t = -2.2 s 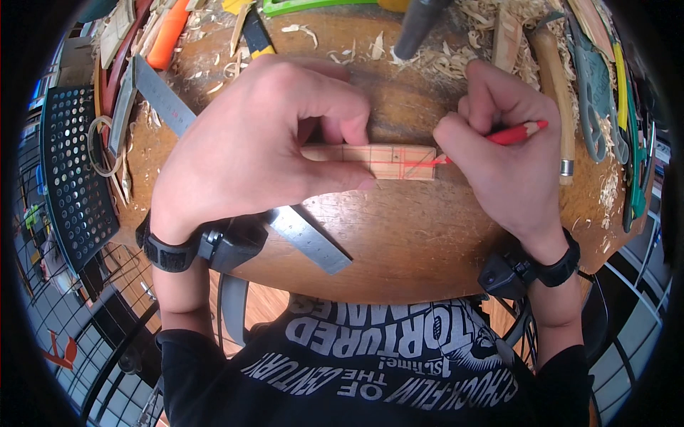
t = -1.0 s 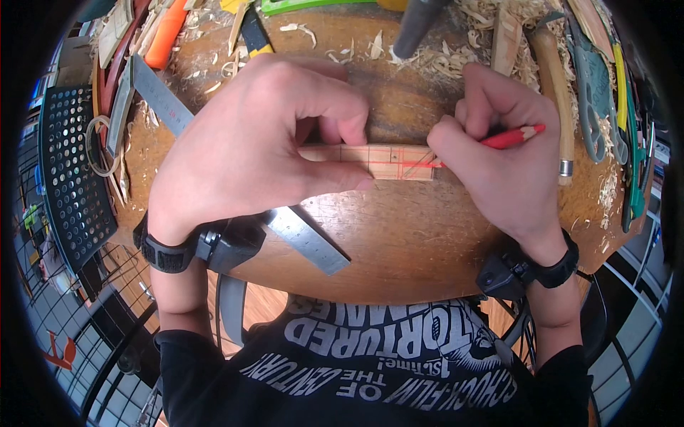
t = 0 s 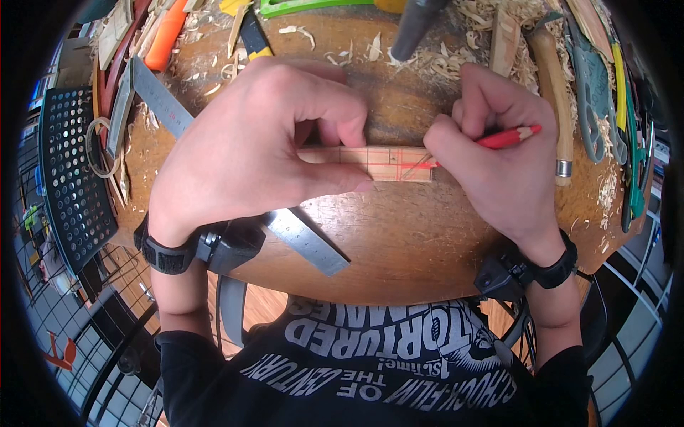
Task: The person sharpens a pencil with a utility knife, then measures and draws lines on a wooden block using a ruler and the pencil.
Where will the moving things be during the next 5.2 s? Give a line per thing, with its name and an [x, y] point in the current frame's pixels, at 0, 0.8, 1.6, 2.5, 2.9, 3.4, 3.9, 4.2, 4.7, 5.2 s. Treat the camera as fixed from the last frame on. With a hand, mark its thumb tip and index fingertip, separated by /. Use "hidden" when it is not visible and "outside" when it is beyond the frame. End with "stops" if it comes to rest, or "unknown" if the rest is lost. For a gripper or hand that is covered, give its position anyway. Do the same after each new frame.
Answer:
wooden block with pencil lines: [363, 163] [356, 195] [338, 163] [320, 112] [318, 125] [318, 140] [317, 149] [313, 147] [306, 136] [304, 127]
red pencil: [484, 144] [526, 131] [491, 143] [470, 147] [469, 162] [484, 189] [482, 197] [475, 194] [470, 172] [473, 154]
left hand: [354, 180]/[333, 147] [331, 205]/[357, 175] [328, 202]/[362, 157] [270, 102]/outside [267, 108]/outside [244, 99]/outside [238, 109]/outside [229, 109]/outside [212, 141]/outside [201, 169]/outside
right hand: [441, 127]/[486, 142] [473, 66]/[515, 115] [430, 124]/[417, 136] [390, 174]/[397, 143] [392, 196]/[390, 161] [403, 252]/[399, 188] [402, 269]/[398, 202] [400, 267]/[399, 200] [394, 240]/[397, 179] [391, 210]/[398, 160]

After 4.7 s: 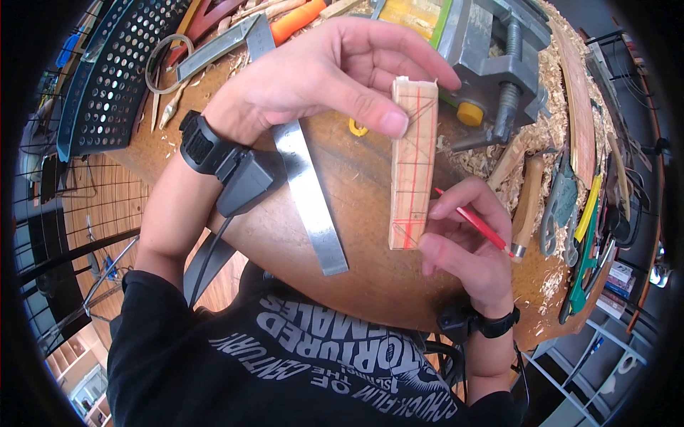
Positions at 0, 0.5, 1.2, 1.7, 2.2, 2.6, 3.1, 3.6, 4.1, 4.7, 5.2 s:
wooden block with pencil lines: [413, 169] [412, 164] [409, 167] [414, 170] [416, 177] [419, 188] [399, 180] [400, 184] [407, 184] stops
red pencil: [474, 221] [477, 214] [475, 217] [482, 219] [482, 221] [486, 225] [501, 215] [484, 237] [478, 231] [472, 234] [464, 225]
left hand: [401, 146]/[448, 80] [396, 155]/[448, 83] [393, 155]/[437, 82] [391, 141]/[429, 77] [390, 138]/[424, 81] [400, 142]/[433, 96] [388, 158]/[418, 118] [399, 160]/[417, 130] [402, 157]/[417, 125] [404, 156]/[416, 126] [414, 162]/[424, 125]
right hand: [420, 248]/[433, 214] [422, 231]/[434, 205] [419, 234]/[432, 208] [426, 240]/[440, 214] [430, 253]/[446, 221] [431, 269]/[444, 224] [491, 183]/[457, 196] [448, 204]/[474, 221] [444, 202]/[470, 222] [437, 210]/[467, 223] [432, 201]/[465, 215]

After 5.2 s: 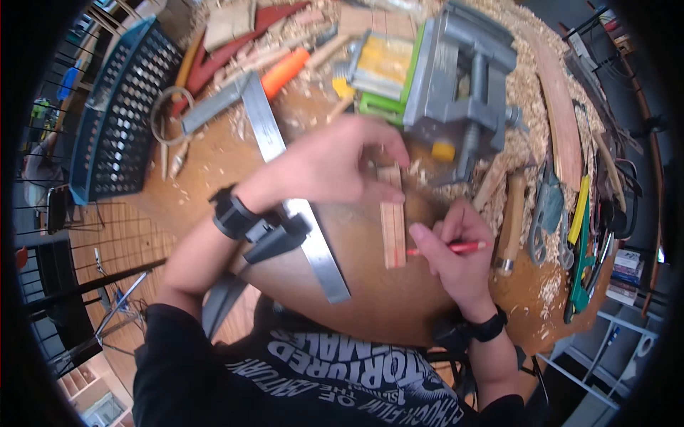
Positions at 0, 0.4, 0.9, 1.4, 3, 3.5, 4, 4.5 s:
red pencil: [446, 250] [442, 250] [436, 250] [434, 249] hidden [431, 243] stops
left hand: [397, 200]/[404, 165] [390, 202]/[399, 163] [388, 204]/[397, 165] [388, 202]/[396, 166] [396, 213]/[401, 173] stops

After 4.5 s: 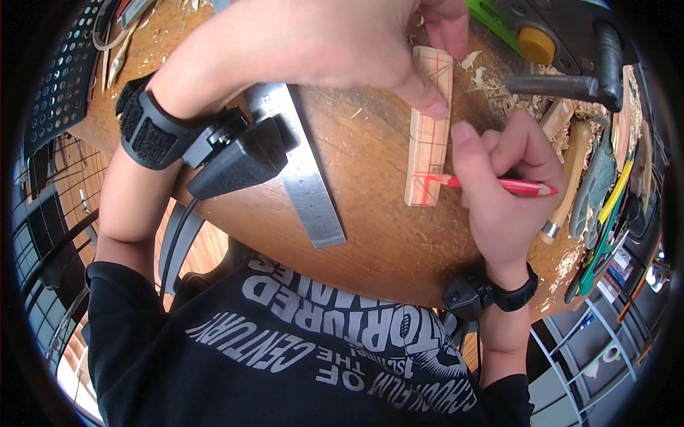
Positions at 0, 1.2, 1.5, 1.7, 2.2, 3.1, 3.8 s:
left hand: [450, 127]/[460, 63] [436, 130]/[458, 60] [441, 129]/[457, 63] [445, 111]/[459, 43] [451, 112]/[460, 53] [437, 115]/[456, 46] [442, 122]/[465, 55]
right hand: [455, 137]/[499, 177] [444, 149]/[489, 178] [447, 141]/[498, 183] stops

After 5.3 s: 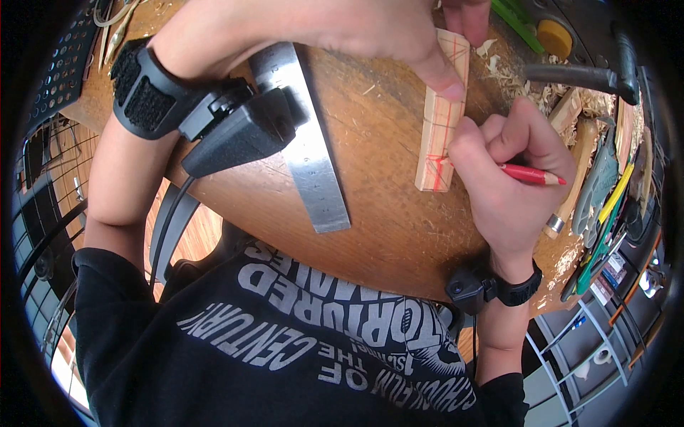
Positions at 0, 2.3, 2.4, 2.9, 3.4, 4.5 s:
left hand: [459, 103]/[478, 47] [465, 96]/[482, 40] [471, 92]/[490, 37] [464, 98]/[487, 35] [459, 97]/[476, 35] [463, 109]/[478, 44]

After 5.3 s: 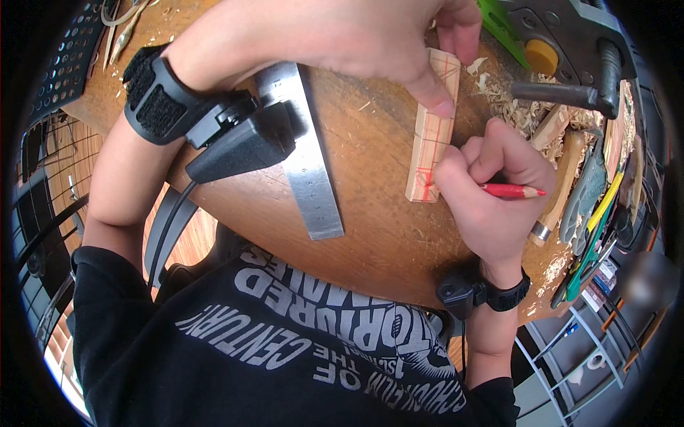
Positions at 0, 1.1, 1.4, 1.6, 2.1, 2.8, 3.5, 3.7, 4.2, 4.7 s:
right hand: [447, 151]/[485, 186] [457, 149]/[491, 188] [460, 148]/[496, 189] stops

